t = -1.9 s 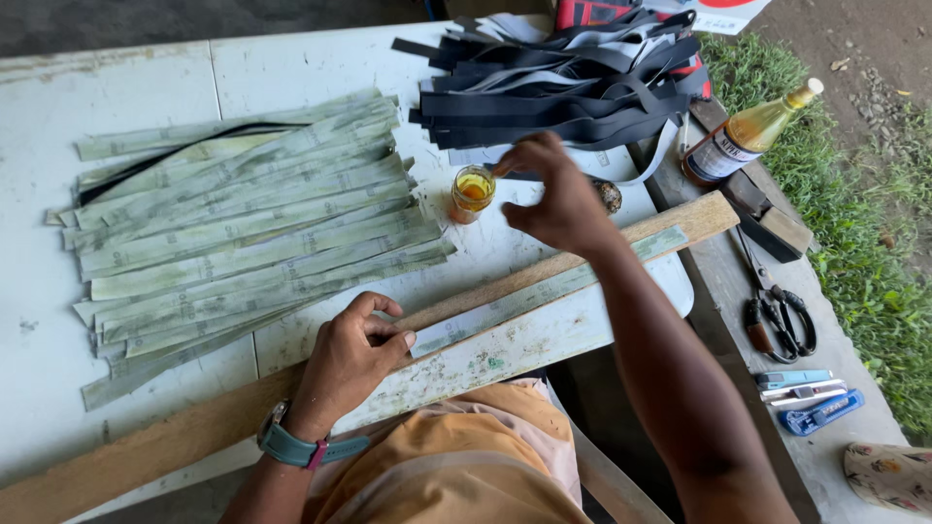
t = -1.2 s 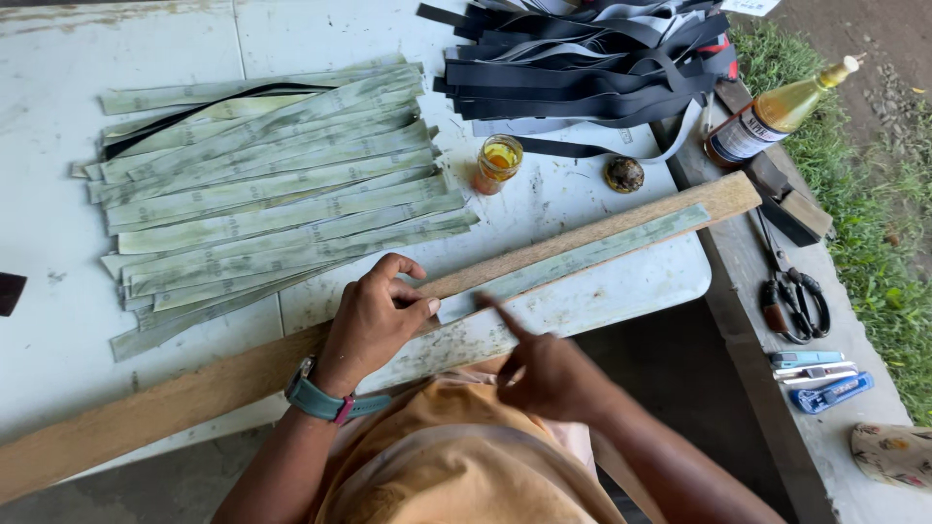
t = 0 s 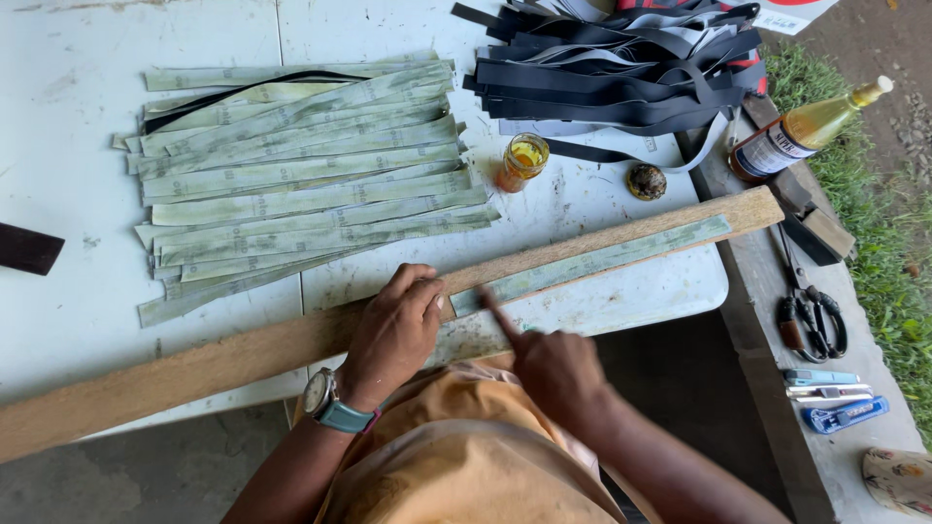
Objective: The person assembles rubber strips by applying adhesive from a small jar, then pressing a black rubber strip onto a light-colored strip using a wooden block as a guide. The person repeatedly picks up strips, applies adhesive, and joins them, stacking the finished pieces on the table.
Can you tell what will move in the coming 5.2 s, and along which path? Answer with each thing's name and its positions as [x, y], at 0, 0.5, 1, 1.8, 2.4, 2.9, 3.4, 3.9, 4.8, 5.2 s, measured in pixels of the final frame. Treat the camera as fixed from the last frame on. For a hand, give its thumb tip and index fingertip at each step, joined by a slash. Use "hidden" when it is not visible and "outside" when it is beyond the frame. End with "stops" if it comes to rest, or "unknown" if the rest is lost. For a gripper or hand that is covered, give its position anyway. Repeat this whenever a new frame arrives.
pale green rubber strip: [591, 263] [573, 263] [543, 276] [563, 273] [553, 274] [541, 272] [545, 271] [545, 269] [585, 254] [521, 136]
left hand: [437, 299]/[439, 283] [448, 320]/[437, 302] [417, 316]/[407, 298] [427, 317]/[413, 295] [418, 315]/[406, 295] [399, 320]/[387, 297] [399, 317]/[390, 297] [397, 318]/[387, 296] [546, 286]/[536, 247] [377, 114]/[375, 79]
right hand: [533, 353]/[501, 291] [542, 337]/[507, 284] [678, 286]/[688, 228] [521, 185]/[509, 168] [712, 229]/[697, 179] [725, 249]/[688, 215] [675, 293]/[677, 235] [715, 258]/[692, 215] [591, 284]/[610, 175] [643, 170]/[655, 58]

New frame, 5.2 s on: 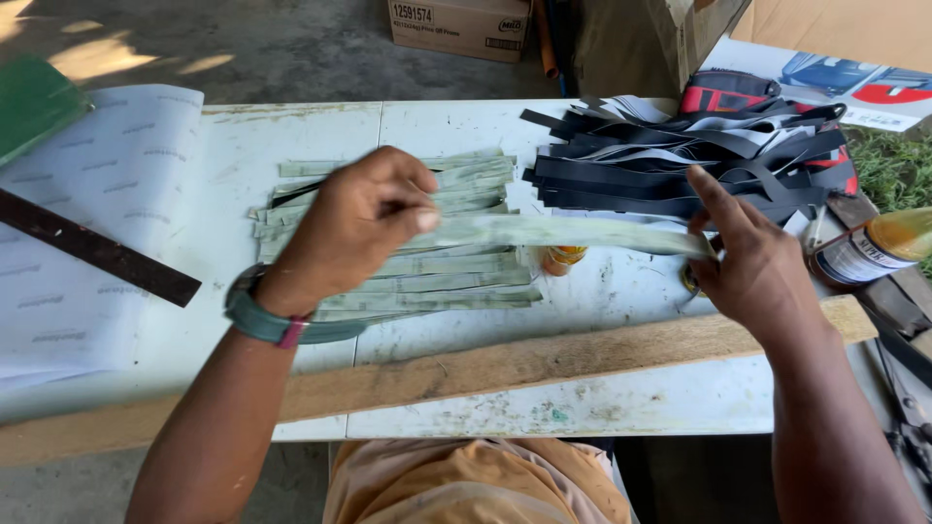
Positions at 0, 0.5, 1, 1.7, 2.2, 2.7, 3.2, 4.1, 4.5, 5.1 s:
pale green rubber strip: [565, 231] [500, 174] [365, 220] [384, 210] hidden hidden hidden hidden hidden hidden
small glass adhesive jar: [562, 258] [562, 258] [562, 258] [562, 258] [562, 258] [562, 258] [562, 258] [558, 248] [587, 454] [593, 384]
crusty round jar lid: [692, 278] [692, 278] [692, 278] [664, 248] [716, 252] [820, 319] [750, 336] [582, 231] [621, 439] [654, 354]
black strip with gray underside: [679, 245] [679, 245] [679, 245] [665, 216] [705, 228] [786, 159] hidden hidden hidden hidden
left hand: [438, 217]/[439, 192] [344, 180]/[343, 162] [228, 245]/[243, 232] [361, 231]/[340, 188] [682, 254]/[684, 182] [805, 154]/[818, 131] [640, 203]/[669, 141] [541, 283]/[527, 211] [579, 497]/[629, 443] [591, 448]/[620, 374]
right hand: [691, 265]/[694, 168] [647, 165]/[639, 76] [633, 217]/[640, 144] [676, 257]/[736, 192] [731, 257]/[770, 205] [869, 316]/[843, 276] [783, 325]/[783, 291] [555, 246]/[579, 188] [584, 475]/[555, 447] [619, 385]/[593, 348]

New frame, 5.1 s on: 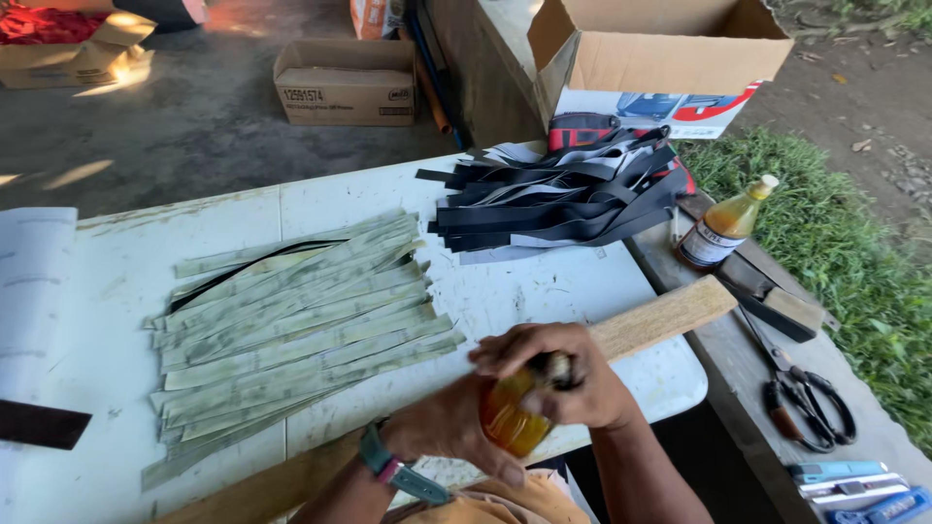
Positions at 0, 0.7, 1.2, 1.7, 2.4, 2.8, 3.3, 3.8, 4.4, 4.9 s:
small glass adhesive jar: [517, 412] [487, 355] [503, 362] [480, 367] [668, 218] [688, 211] [686, 255] stops
crusty round jar lid: [555, 371] [524, 320] [529, 367] [512, 354] [707, 193] [696, 190] [697, 242] stops
left hand: [525, 475]/[544, 396] [503, 399]/[482, 350] [510, 405]/[498, 351] [475, 403]/[465, 359] [594, 341]/[568, 247] [563, 392]/[569, 320] [587, 356]/[575, 304] [510, 252]/[509, 198] [380, 243]/[442, 205] [318, 282]/[350, 168]
right hand: [529, 408]/[504, 379] [499, 359]/[510, 322] [502, 416]/[488, 349] [512, 403]/[515, 374] [602, 294]/[666, 238] [648, 259]/[685, 226] [672, 259]/[724, 232] [537, 299]/[521, 215] [415, 355]/[391, 347] [474, 373]/[390, 290]

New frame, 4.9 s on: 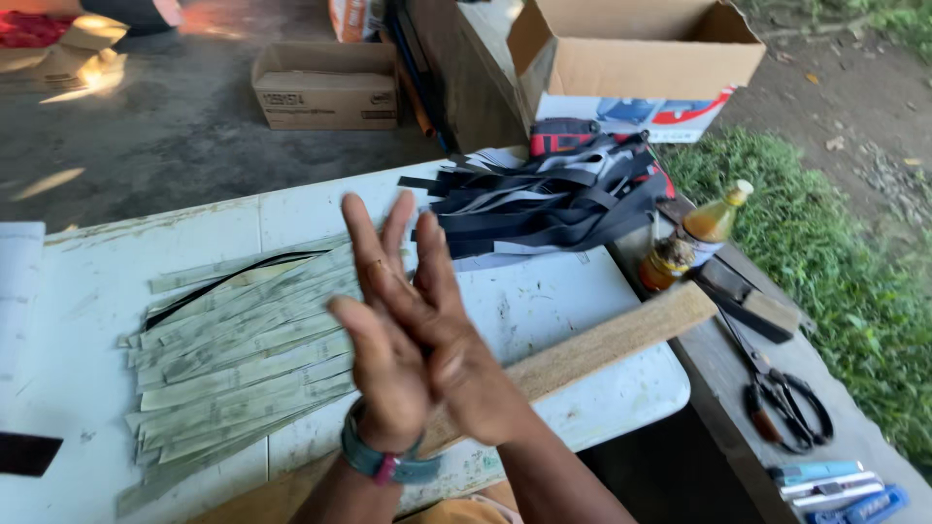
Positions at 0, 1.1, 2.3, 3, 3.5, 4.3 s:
left hand: [300, 279]/[339, 157] [467, 259]/[440, 202] [370, 314]/[391, 202] [473, 305]/[450, 234] [479, 283]/[492, 264] [494, 312]/[504, 305]
right hand: [463, 373]/[381, 284] [441, 395]/[436, 344] [469, 332]/[433, 244] [535, 375]/[533, 271] [533, 387]/[530, 280] [568, 379]/[491, 316]

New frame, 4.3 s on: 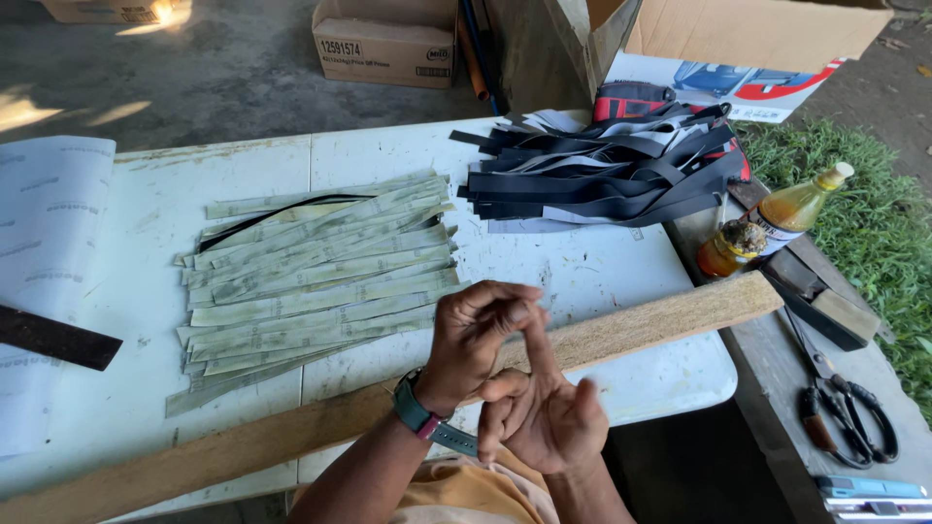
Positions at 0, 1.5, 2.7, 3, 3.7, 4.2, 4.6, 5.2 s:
pile of black and gray rubber strips: [600, 170] [587, 187] [584, 159] stops
left hand: [527, 303]/[536, 296] [581, 259]/[578, 231] [514, 284]/[536, 242] [504, 289]/[528, 278] [477, 362]/[497, 377] [582, 423]/[579, 367] [407, 470]/[401, 443] [383, 481]/[372, 473]
right hand: [599, 376]/[522, 307] [615, 236]/[633, 194] [655, 325]/[555, 274] [526, 362]/[527, 301] [583, 352]/[563, 348] [629, 354]/[672, 260] [486, 443]/[482, 377] [401, 475]/[399, 453]

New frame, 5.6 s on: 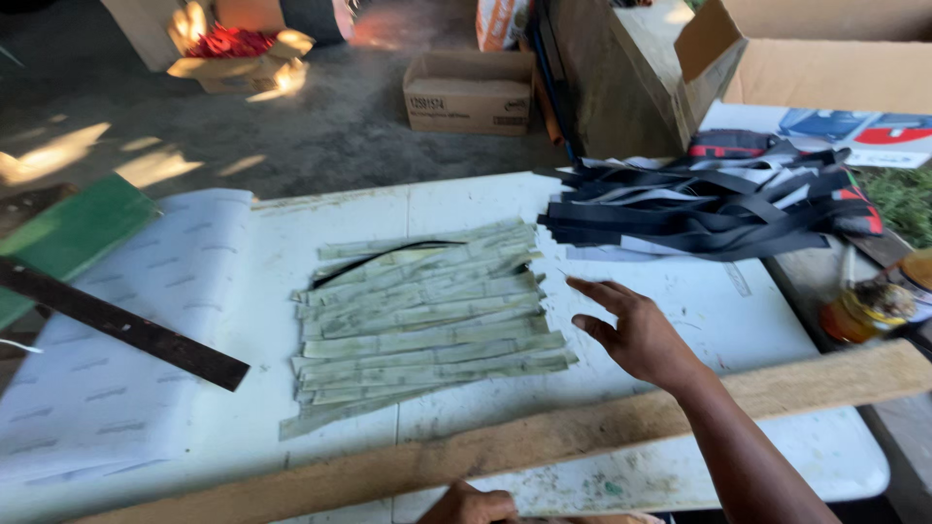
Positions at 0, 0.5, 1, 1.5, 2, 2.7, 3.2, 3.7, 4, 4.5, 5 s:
pale green rubber strip: hidden hidden [419, 347] [419, 347] [420, 349] [424, 334] [423, 337] [420, 326] [485, 314] [526, 260] [531, 298]
left hand: [531, 520]/[507, 512] [531, 502]/[543, 491] [526, 507]/[529, 482] [495, 375]/[480, 364] [481, 364]/[476, 362] [490, 365]/[483, 324] [491, 325]/[492, 319] [539, 311]/[540, 273] [501, 348]/[499, 317] [521, 279]/[508, 291] [414, 326]/[430, 316]
right hand: [571, 304]/[577, 287] [607, 295]/[598, 273] [588, 311]/[576, 306] [527, 330]/[517, 321] [602, 282]/[594, 271] [600, 290]/[621, 294] [561, 316]/[556, 285] [565, 307]/[558, 276] [597, 267]/[594, 237] [687, 200]/[680, 180] [731, 248]/[727, 241]

